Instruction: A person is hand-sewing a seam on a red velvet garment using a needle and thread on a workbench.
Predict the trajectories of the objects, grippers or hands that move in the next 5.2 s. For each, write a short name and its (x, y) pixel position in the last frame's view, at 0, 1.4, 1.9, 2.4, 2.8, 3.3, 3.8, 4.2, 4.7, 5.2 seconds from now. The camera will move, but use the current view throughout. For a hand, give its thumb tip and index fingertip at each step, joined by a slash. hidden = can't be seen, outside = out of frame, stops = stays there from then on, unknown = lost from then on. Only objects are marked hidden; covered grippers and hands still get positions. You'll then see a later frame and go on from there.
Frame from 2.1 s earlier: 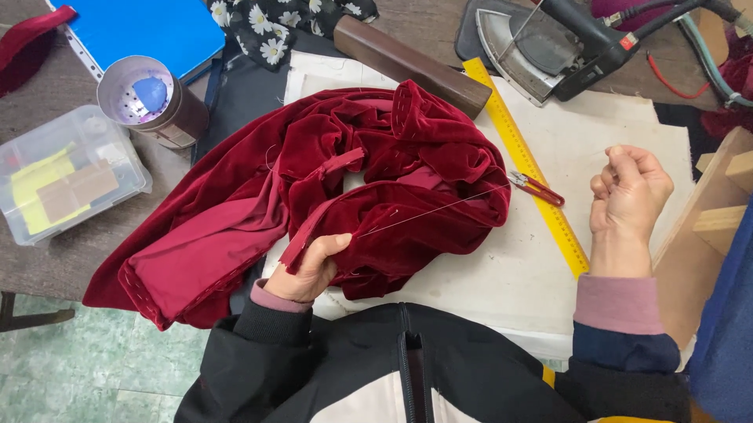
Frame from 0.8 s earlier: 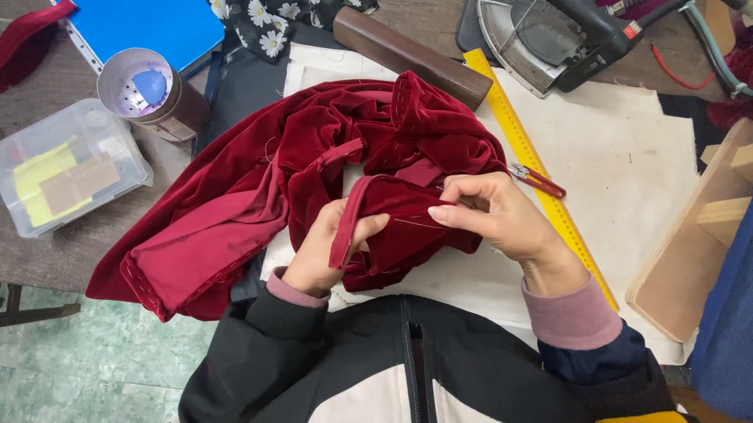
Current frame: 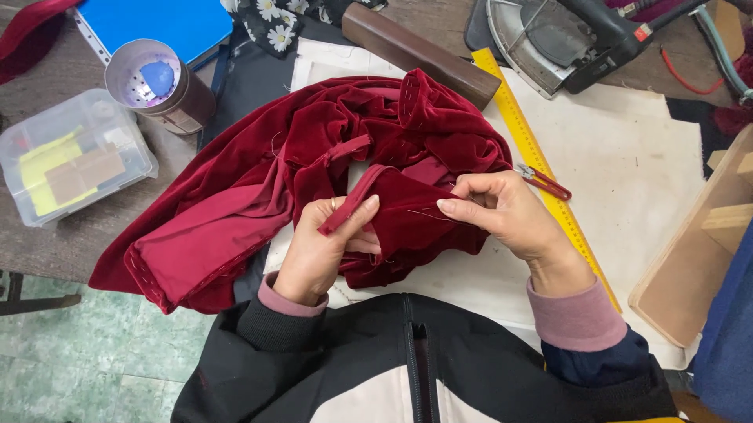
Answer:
needle with white thread: (442, 200) (409, 210) (401, 211) (414, 213) (407, 216) (420, 212) (425, 210) (412, 214) (417, 208) (418, 208)
left hand: (380, 201)/(371, 225) (375, 203)/(377, 222) (389, 210)/(386, 229) (387, 206)/(382, 226) (393, 210)/(393, 226) (394, 219)/(390, 231) (391, 218)/(385, 229) (399, 224)/(390, 233) (391, 228)/(395, 227) (390, 225)/(396, 226)
right hand: (439, 207)/(447, 215) (422, 212)/(417, 211) (410, 213)/(414, 216) (425, 210)/(423, 217) (412, 222)/(411, 222) (426, 216)/(430, 215) (433, 214)/(436, 215) (421, 214)/(426, 218) stops

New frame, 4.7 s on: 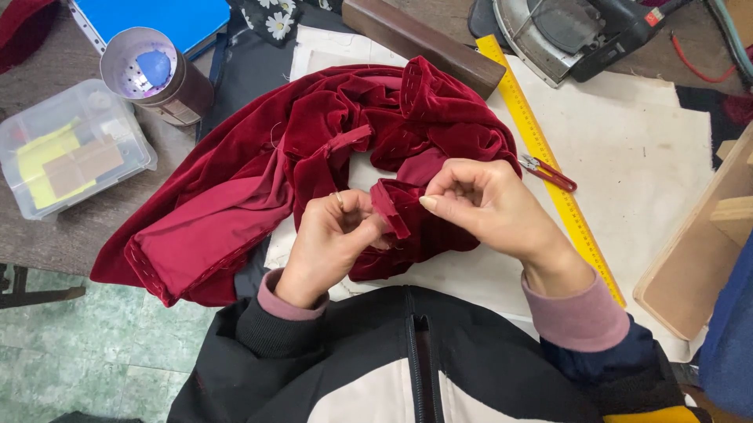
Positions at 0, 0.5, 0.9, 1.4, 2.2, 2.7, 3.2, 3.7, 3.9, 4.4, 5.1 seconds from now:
needle with white thread: (418, 200) (419, 199) (416, 202) (412, 198) (412, 206) (415, 210) (420, 206) (421, 206) (417, 207) (413, 208) (460, 172)
left hand: (392, 220)/(395, 219) (390, 216)/(397, 217) (396, 216)/(400, 217) (433, 245)/(396, 213) (395, 212)/(400, 227) (392, 214)/(397, 227) (394, 220)/(399, 230) (400, 222)/(407, 227) (406, 224)/(409, 231) (406, 220)/(401, 232) (380, 206)/(381, 214)
right hand: (423, 204)/(425, 207) (426, 205)/(425, 207) (420, 205)/(422, 207) (412, 200)/(414, 201) (416, 209)/(418, 211) (421, 214)/(420, 216) (428, 209)/(427, 212) (429, 207)/(427, 212) (424, 207)/(421, 213) (417, 214)/(413, 215) (496, 166)/(489, 170)

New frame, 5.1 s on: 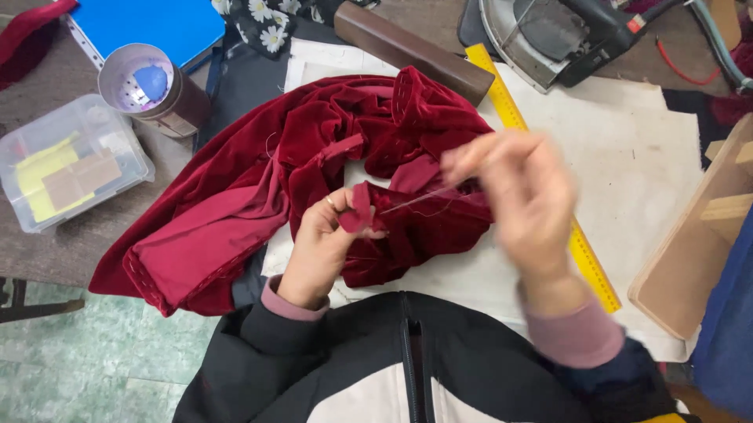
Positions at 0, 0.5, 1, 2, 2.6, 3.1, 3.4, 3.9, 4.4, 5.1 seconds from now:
needle with white thread: (447, 179) (472, 168) (404, 211) (545, 169) (411, 221) (440, 206) (465, 131) (426, 171) (405, 209) (71, 246)
left hand: (373, 213)/(373, 221) (372, 214)/(367, 220) (370, 208)/(367, 219) (349, 212)/(342, 218) (374, 213)/(364, 223) (407, 211)/(397, 232) (399, 143)/(394, 177) (370, 174)/(358, 159) (377, 203)/(379, 205) (54, 200)/(59, 196)
right hand: (481, 172)/(475, 177) (522, 162)/(524, 131) (415, 204)/(410, 208) (575, 157)/(572, 167) (413, 224)/(408, 221) (438, 218)/(453, 223) (469, 154)/(477, 153) (459, 187)/(461, 130) (441, 207)/(432, 160) (541, 188)/(545, 174)

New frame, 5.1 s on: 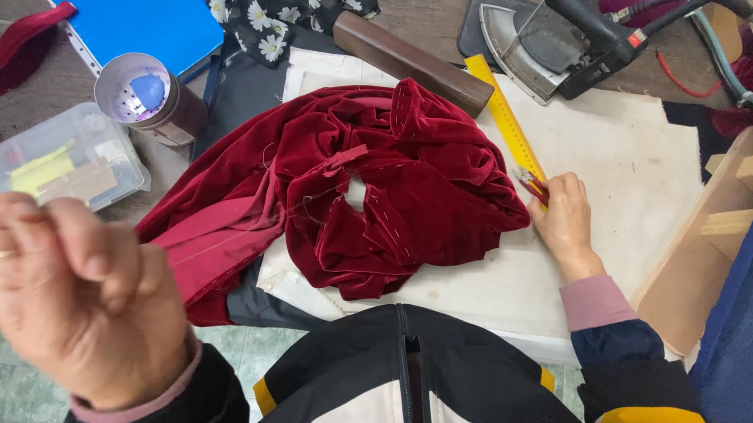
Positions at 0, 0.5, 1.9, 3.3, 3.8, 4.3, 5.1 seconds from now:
needle with white thread: (53, 276) (29, 338) (127, 225) hidden hidden hidden hidden
red thread snips: (533, 186) (550, 171) (536, 142) (567, 201) stops
left hand: (36, 228)/(40, 225) outside/(10, 333) (120, 232)/(121, 236) (274, 290)/(281, 294) (393, 176)/(387, 184) (378, 193)/(379, 162) (420, 228)/(417, 216)
right hand: (539, 200)/(543, 185) (548, 181)/(558, 191) (512, 148)/(517, 138) unknown

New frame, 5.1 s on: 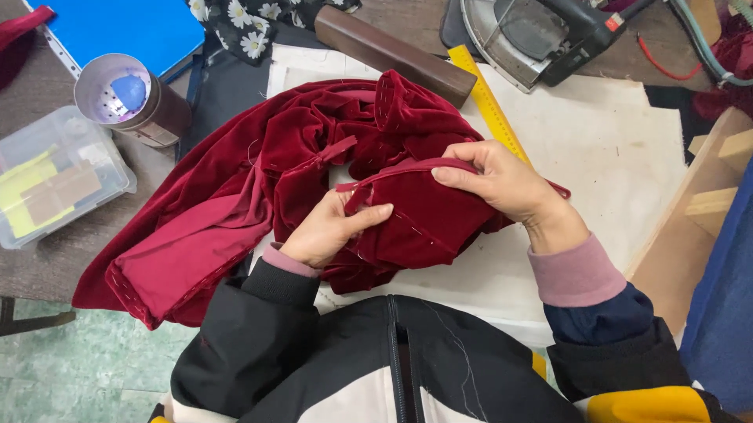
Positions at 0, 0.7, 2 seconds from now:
left hand: (401, 215)/(398, 204) (380, 240)/(377, 219) (356, 166)/(366, 179)
right hand: (425, 176)/(432, 182) (461, 156)/(463, 167) (428, 75)/(433, 90)

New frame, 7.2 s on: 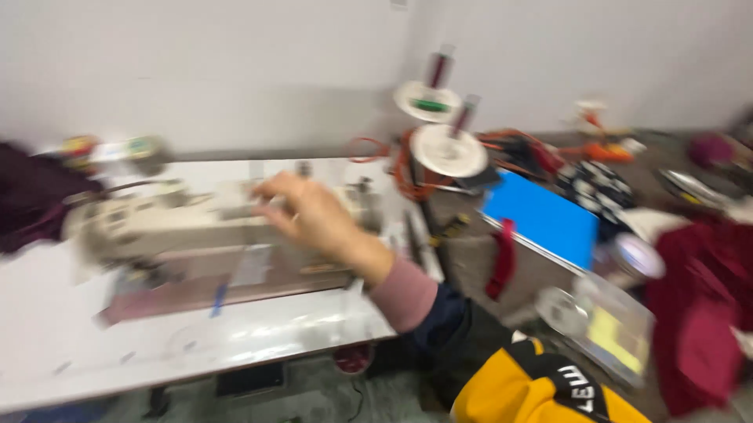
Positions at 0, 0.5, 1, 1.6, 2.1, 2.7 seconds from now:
dark brown wooden block: hidden (681, 201) (681, 201) (681, 201) (683, 198) (621, 203)
right hand: (270, 210)/(264, 189) (655, 344)/(640, 344) outside outside outside outside

